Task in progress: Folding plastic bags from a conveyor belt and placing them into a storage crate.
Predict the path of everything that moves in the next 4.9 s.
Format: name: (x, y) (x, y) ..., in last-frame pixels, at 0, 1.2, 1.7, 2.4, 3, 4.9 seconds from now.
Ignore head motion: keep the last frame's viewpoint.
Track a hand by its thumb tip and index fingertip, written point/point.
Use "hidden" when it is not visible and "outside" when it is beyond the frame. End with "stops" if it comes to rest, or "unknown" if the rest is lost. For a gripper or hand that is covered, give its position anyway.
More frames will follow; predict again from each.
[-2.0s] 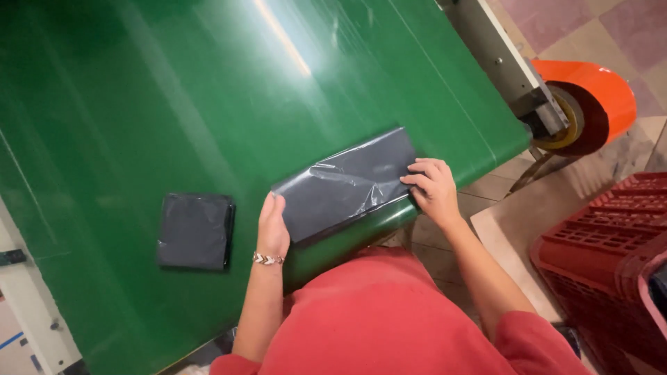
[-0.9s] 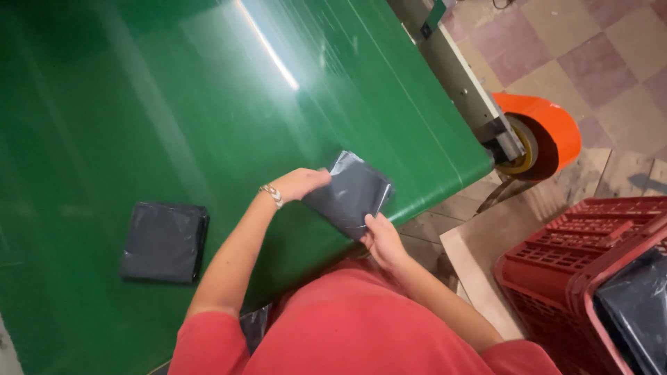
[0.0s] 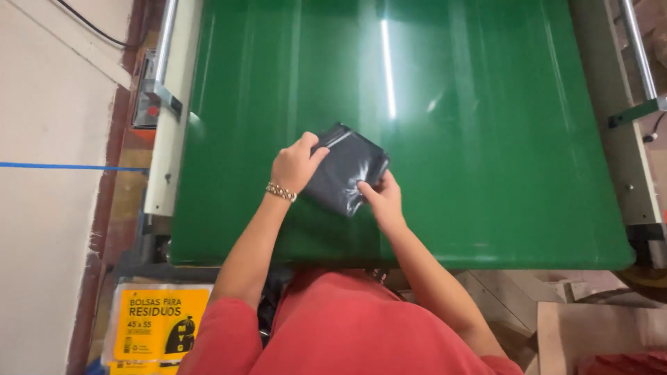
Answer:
black plastic bag: (346, 170) (449, 346) outside outside outside hidden
folded black plastic bag: (344, 175) (441, 343) outside outside outside hidden
left hand: (326, 151)/(314, 144) (436, 326)/(442, 327) outside outside outside outside
right hand: (356, 183)/(366, 176) (465, 360)/(486, 323) outside outside outside outside

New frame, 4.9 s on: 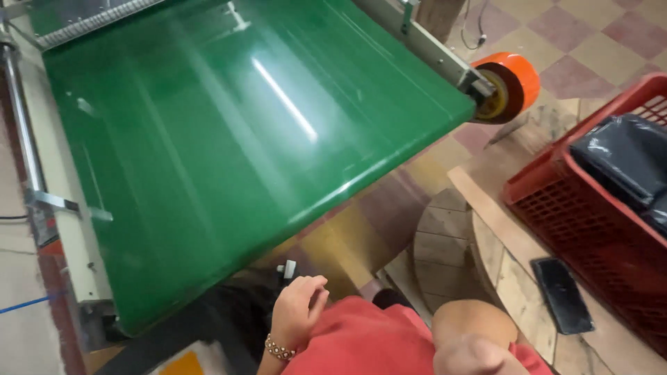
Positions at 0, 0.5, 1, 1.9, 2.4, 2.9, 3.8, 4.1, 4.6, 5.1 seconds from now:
black plastic bag: hidden outside outside (304, 41) (308, 11) (318, 47) (313, 88) (316, 97) (330, 113) (333, 108)
left hand: (325, 290)/(326, 282) (291, 255)/(292, 249) (340, 175)/(339, 175) (359, 184)/(351, 156) (343, 150)/(341, 146) (294, 112)/(287, 111) (278, 103)/(267, 96) (286, 121)/(310, 123) (292, 155)/(284, 151) (350, 139)/(330, 118)
right hand: (424, 327)/(432, 342) (340, 187)/(346, 179) (388, 114)/(391, 103) (407, 117)/(419, 117) (413, 93)/(415, 78) (383, 92)/(376, 86) (333, 84)/(336, 73) (342, 77)/(340, 70) (384, 121)/(377, 116) (323, 131)/(322, 107)

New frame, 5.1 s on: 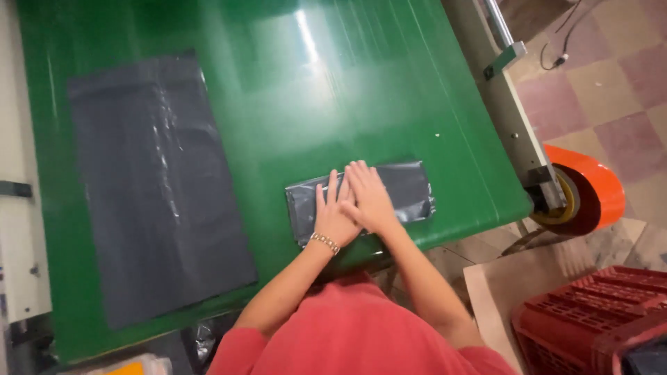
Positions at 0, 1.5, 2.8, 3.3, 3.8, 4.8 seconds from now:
black plastic bag: (361, 198) (374, 193) stops
black plastic bag: (162, 190) (162, 190) (144, 202) (168, 169) (192, 155) (172, 182)
left hand: (368, 221)/(354, 186) (316, 226)/(296, 211) (122, 326)/(124, 311) (65, 161)/(64, 156) (102, 129)/(93, 122) (53, 170)/(105, 162)
right hand: (340, 203)/(348, 170) (366, 230)/(369, 224) (211, 272)/(209, 274) (218, 150)/(218, 144) (221, 100)/(229, 95) (216, 186)/(201, 186)

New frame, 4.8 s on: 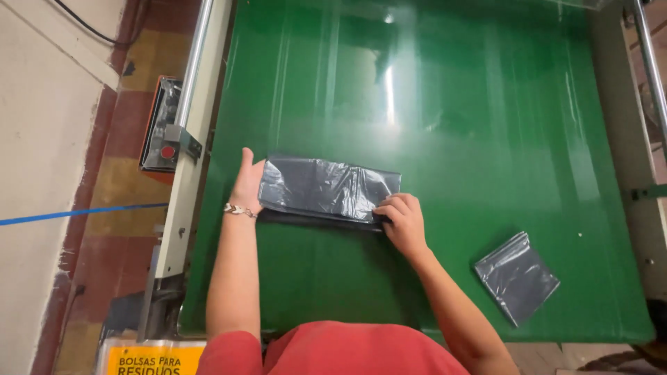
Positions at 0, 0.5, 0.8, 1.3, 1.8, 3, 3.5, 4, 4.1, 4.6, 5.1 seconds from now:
black plastic bag: (517, 278) (517, 278) (517, 278) (517, 278) (517, 278) (514, 274) (504, 272) (567, 372) outside outside outside
black plastic bag: (329, 192) (330, 198) (325, 196) (351, 219) (355, 220) (528, 277) (518, 276) outside outside outside outside
left hand: (252, 149)/(288, 155) (334, 198)/(332, 174) (306, 229)/(297, 188) (325, 260)/(317, 255) (334, 203)/(328, 200) (524, 251)/(512, 246) (516, 257)/(508, 238) outside outside outside outside
right hand: (383, 215)/(376, 212) (327, 208)/(333, 177) (349, 204)/(367, 171) (321, 271)/(318, 256) (369, 238)/(365, 235) (556, 292)/(591, 284) (538, 289)/(584, 283) outside outside outside outside

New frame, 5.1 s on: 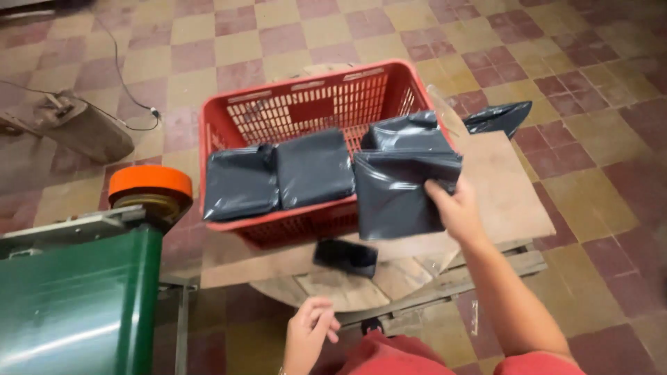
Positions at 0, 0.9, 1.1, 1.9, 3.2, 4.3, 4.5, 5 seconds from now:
black plastic bag: (404, 194) (278, 112) (284, 134) (273, 169) hidden hidden hidden hidden
black plastic bag: (404, 194) (277, 111) (282, 132) (270, 167) hidden hidden hidden hidden
left hand: (328, 312)/(331, 310) (300, 192)/(282, 172) (274, 195)/(262, 185) (268, 186)/(259, 177) outside outside outside outside
right hand: (428, 183)/(428, 176) (282, 98)/(280, 91) (286, 120)/(282, 119) (287, 155)/(292, 160) outside (98, 316)/(109, 293) (71, 322)/(75, 304) (85, 319)/(61, 332)

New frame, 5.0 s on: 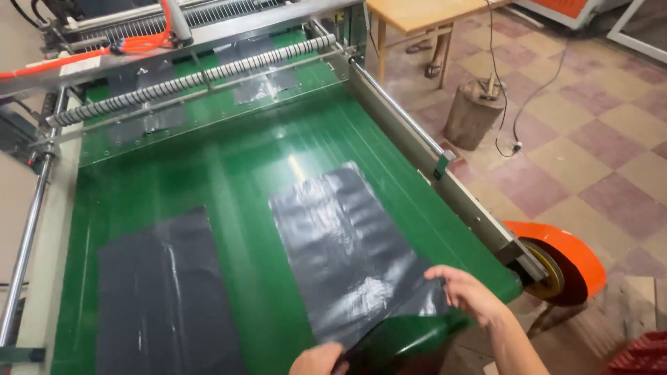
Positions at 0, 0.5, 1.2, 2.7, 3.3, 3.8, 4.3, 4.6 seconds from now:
black plastic bag: (349, 255) (343, 270) (334, 254) (340, 282) (338, 289) (350, 303) (361, 288) (334, 300)
left hand: (349, 364)/(342, 359) (290, 263)/(281, 257) (283, 241)/(273, 237) (317, 296)/(303, 277) (319, 341)/(306, 310) (346, 326)/(347, 334) (344, 285)/(333, 290) (318, 318)/(301, 313)
right hand: (450, 296)/(428, 278) (391, 240)/(392, 236) (363, 213)/(365, 192) (369, 304)/(363, 276) (368, 285)/(375, 253) (356, 359)/(348, 351) (385, 304)/(381, 299) (384, 324)/(388, 327)

